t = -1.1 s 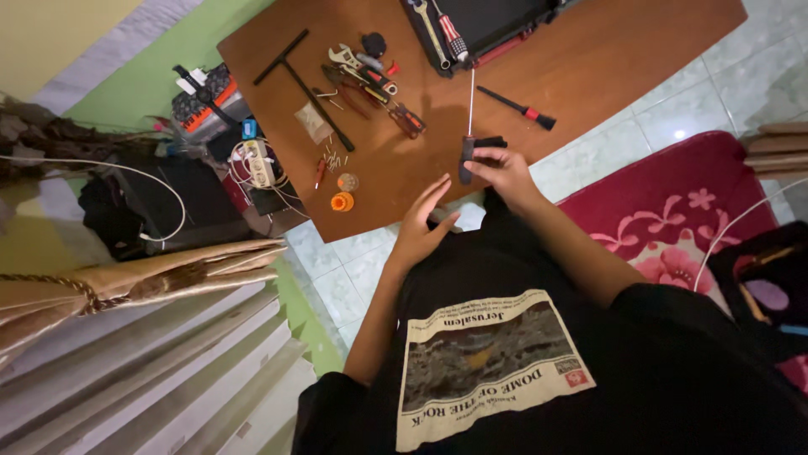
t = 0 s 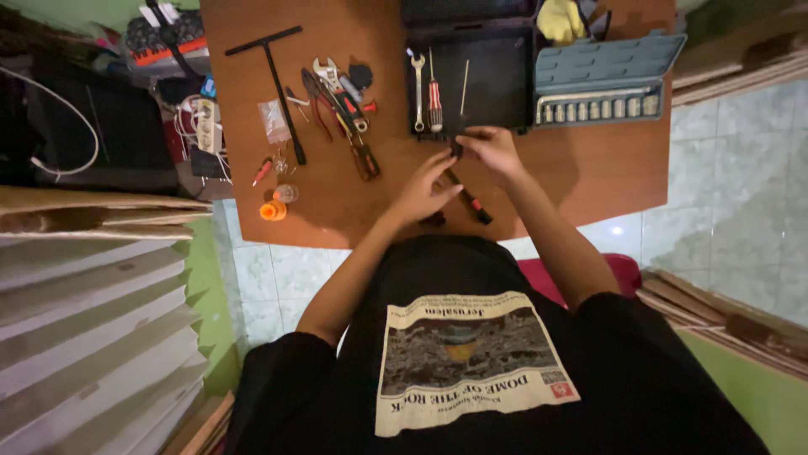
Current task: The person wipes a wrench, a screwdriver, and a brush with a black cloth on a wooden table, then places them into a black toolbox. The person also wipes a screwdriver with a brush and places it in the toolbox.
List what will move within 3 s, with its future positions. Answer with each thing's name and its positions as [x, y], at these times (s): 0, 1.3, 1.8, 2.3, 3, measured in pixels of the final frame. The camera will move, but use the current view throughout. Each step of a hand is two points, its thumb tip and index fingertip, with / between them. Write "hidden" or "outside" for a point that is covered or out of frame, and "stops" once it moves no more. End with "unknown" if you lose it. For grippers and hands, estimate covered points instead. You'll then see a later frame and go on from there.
long screwdriver with black handle: [461, 115] [470, 91] stops
left hand: [457, 190]/[452, 160] [473, 149]/[462, 123] [471, 145]/[462, 124] [469, 149]/[462, 128] [467, 155]/[461, 133]
right hand: [461, 140]/[462, 133] [469, 110]/[478, 104] stops

